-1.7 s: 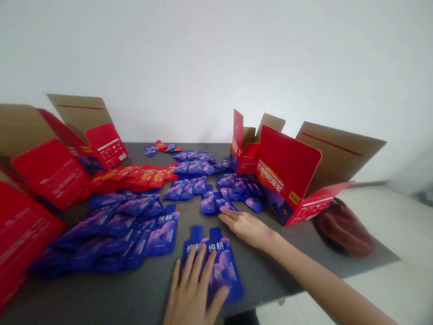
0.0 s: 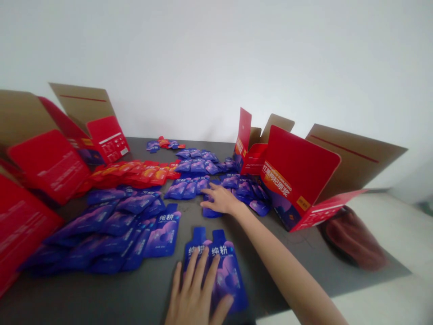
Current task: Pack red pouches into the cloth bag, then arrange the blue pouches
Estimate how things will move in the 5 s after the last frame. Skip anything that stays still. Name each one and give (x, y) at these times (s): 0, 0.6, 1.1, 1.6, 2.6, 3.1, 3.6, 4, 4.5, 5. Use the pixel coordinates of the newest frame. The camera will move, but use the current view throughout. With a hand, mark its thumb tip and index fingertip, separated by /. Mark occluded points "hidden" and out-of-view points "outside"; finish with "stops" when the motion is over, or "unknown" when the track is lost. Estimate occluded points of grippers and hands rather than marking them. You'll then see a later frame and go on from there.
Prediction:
blue pouch: (202, 186) (202, 186) (202, 186) (202, 186) (191, 187) stops
blue pouch: (211, 209) (226, 216) (226, 216) (226, 216) (226, 216) (226, 216) (226, 216) (225, 215) (232, 220) (206, 185)
blue pouch: hidden (236, 203) (249, 227) (251, 231) (209, 190) (207, 191) (205, 188) (207, 189) (207, 189) hidden
right hand: (202, 204)/(202, 190) (223, 219)/(219, 200) (250, 258)/(234, 216) (248, 257)/(243, 224) (188, 192)/(187, 186) (215, 200)/(209, 197) (205, 201)/(202, 190) (231, 235)/(224, 212) (248, 239)/(236, 228) (212, 190)/(206, 188)

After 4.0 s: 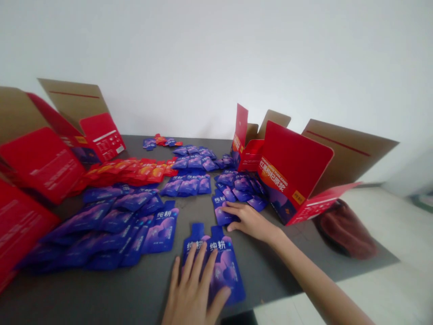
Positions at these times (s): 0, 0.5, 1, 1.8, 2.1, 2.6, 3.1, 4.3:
blue pouch: (223, 210) (229, 215) (204, 182) (202, 181) (204, 183) (204, 183) (204, 183) hidden
right hand: (228, 229)/(221, 207) (244, 233)/(233, 223) (209, 186)/(204, 184) (198, 193)/(196, 186) (240, 191)/(235, 179) (224, 186)/(221, 178) (225, 175)/(217, 170) (185, 189)/(179, 180)

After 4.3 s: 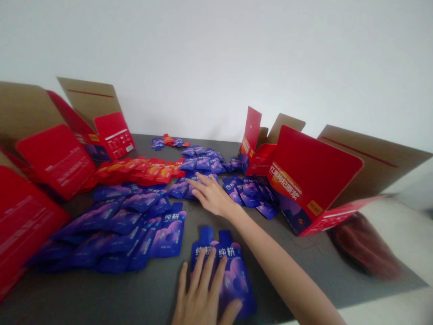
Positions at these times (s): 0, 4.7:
blue pouch: (204, 260) (214, 264)
left hand: (229, 296)/(228, 258) (210, 292)/(223, 270)
right hand: (195, 192)/(189, 182) (237, 205)/(234, 188)

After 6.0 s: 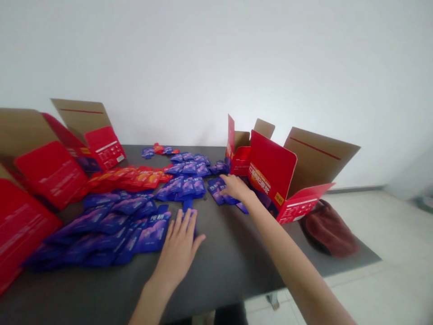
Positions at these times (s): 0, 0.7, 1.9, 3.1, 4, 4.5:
blue pouch: (218, 192) (214, 226) (204, 231) stops
blue pouch: hidden hidden (240, 191) (224, 227) (220, 224) (220, 224)
blue pouch: hidden hidden hidden hidden (247, 193) (255, 222)
right hand: (222, 195)/(220, 181) (214, 235)/(207, 224) (235, 193)/(238, 187) (219, 230)/(224, 214) (240, 198)/(243, 192) (257, 231)/(247, 216)

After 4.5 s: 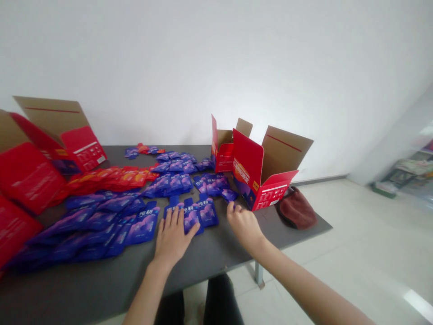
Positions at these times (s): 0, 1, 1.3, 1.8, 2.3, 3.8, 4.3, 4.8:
blue pouch: (191, 218) (191, 218) (183, 218) stops
blue pouch: (206, 212) (202, 217) (195, 217) (194, 214) stops
blue pouch: (237, 208) (214, 212) (208, 212) (208, 213) (208, 213) (208, 213) hidden hidden
blue pouch: hidden hidden hidden hidden (211, 188) (229, 213) (225, 217) (225, 217)
blue pouch: hidden hidden hidden hidden hidden (228, 193) (224, 190) (235, 212)
left hand: (197, 224)/(181, 209) (193, 227)/(181, 212) (185, 226)/(176, 210) (181, 218)/(173, 203) (191, 221)/(181, 207) (231, 217)/(221, 204) (228, 218)/(219, 204) (225, 219)/(217, 204)
right hand: (238, 214)/(230, 203) (202, 222)/(198, 211) (194, 223)/(191, 211) (205, 195)/(202, 185) (211, 194)/(204, 186) (232, 201)/(226, 188) (233, 202)/(226, 195) (243, 226)/(237, 216)

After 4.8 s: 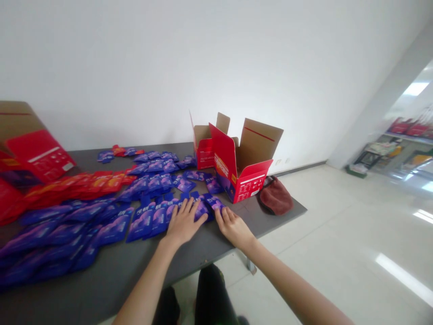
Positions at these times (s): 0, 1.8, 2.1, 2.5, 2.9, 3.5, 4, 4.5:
blue pouch: (214, 206) (207, 201) (207, 201) (207, 201) (206, 198) (210, 201) (211, 203) (211, 205)
blue pouch: (213, 185) hidden (198, 189) (181, 203) (183, 211) (188, 207) stops
left hand: (206, 215)/(199, 200) (202, 209)/(194, 196) (197, 205)/(193, 193) (170, 208)/(167, 201) (177, 213)/(171, 201) (197, 209)/(191, 196) (196, 213)/(192, 200) (195, 213)/(192, 200)

